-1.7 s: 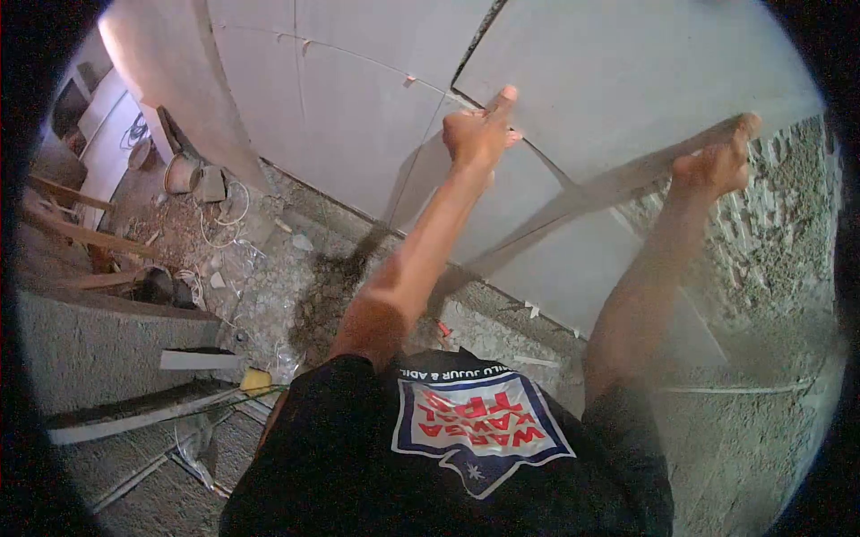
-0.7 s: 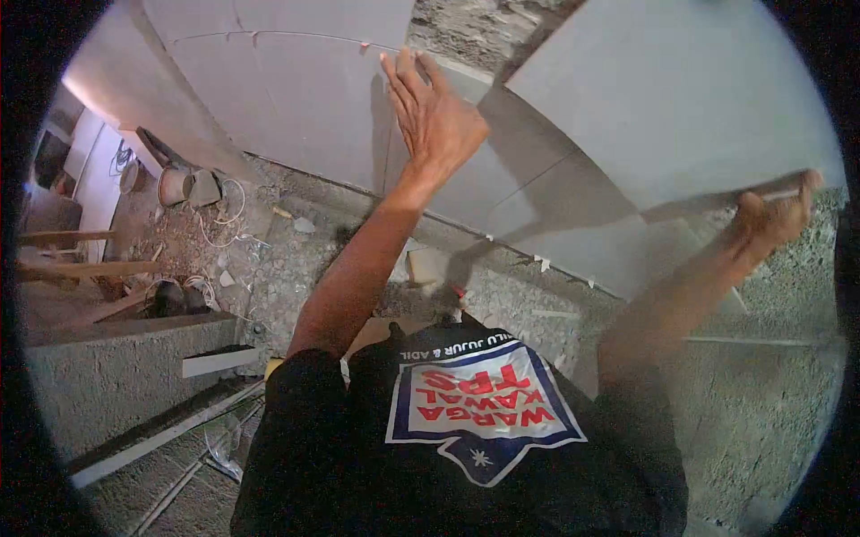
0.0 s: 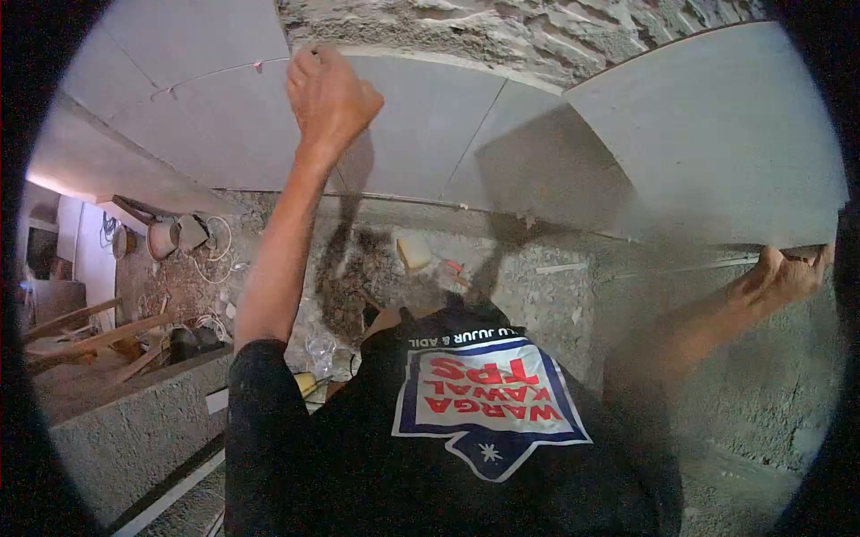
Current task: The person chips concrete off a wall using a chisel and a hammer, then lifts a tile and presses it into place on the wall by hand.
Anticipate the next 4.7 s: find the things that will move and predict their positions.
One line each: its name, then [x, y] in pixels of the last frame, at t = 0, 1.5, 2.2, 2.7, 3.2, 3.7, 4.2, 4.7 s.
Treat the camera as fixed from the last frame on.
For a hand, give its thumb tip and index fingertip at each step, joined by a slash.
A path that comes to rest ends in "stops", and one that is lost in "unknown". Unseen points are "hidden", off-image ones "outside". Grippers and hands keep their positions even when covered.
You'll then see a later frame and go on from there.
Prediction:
large light grey wall tile: [732, 141] [695, 138] [683, 104] [683, 111] [666, 97] outside hidden hidden
left hand: [364, 81]/[339, 52] [311, 87]/[300, 51] [331, 87]/[295, 58] [339, 76]/[296, 55] [363, 73]/[351, 65] [400, 122]/[421, 132] [352, 109]/[366, 113] [341, 62]/[351, 66]
right hand: [805, 217]/[810, 224] [778, 230]/[781, 238] [786, 200]/[786, 198] [789, 200]/[787, 192] [789, 184]/[779, 168] [757, 80]/[726, 74] unknown

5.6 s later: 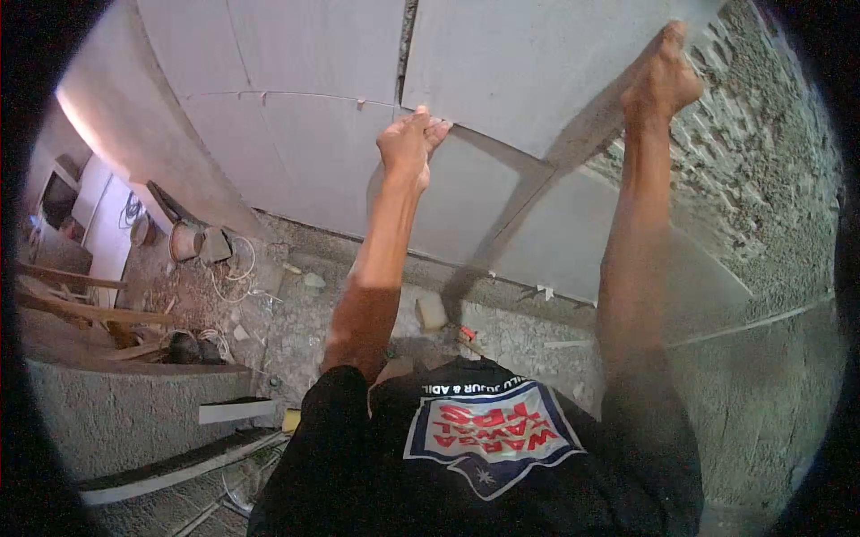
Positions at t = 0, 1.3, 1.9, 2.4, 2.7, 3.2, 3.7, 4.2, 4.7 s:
large light grey wall tile: [551, 27] [543, 12] [534, 52] [526, 82] [534, 18] outside outside outside outside
left hand: [423, 111]/[427, 120] [483, 37]/outside unknown

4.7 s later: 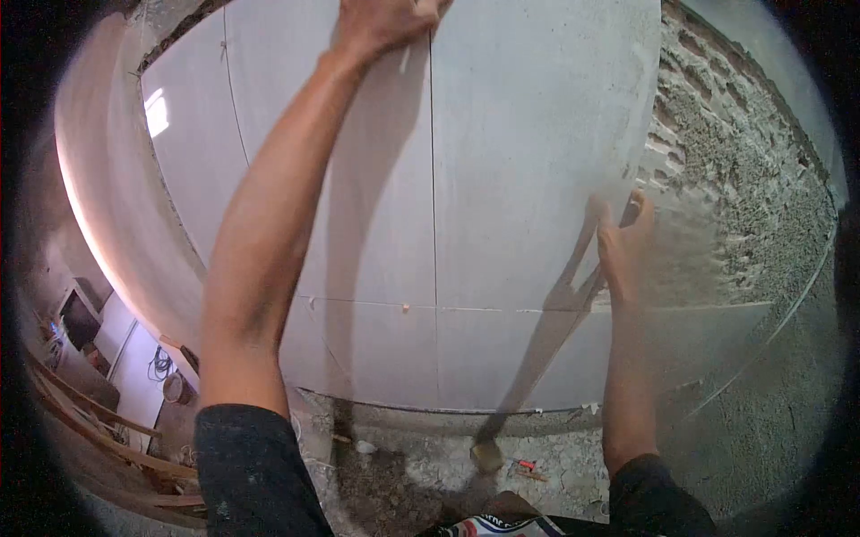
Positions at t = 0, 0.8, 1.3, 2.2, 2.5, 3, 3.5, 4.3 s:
large light grey wall tile: [537, 121] [550, 117] [556, 118] [545, 126] [548, 120] [542, 115] [541, 117] [534, 114]
left hand: outside outside outside outside outside outside [444, 12]/outside [445, 20]/[434, 2]
right hand: [599, 198]/[631, 194] [599, 205]/[633, 201] [599, 207]/[630, 204] [619, 151]/[655, 148] [622, 34]/[667, 43] [622, 16]/[660, 50] [623, 17]/[654, 51] [617, 17]/[662, 49]

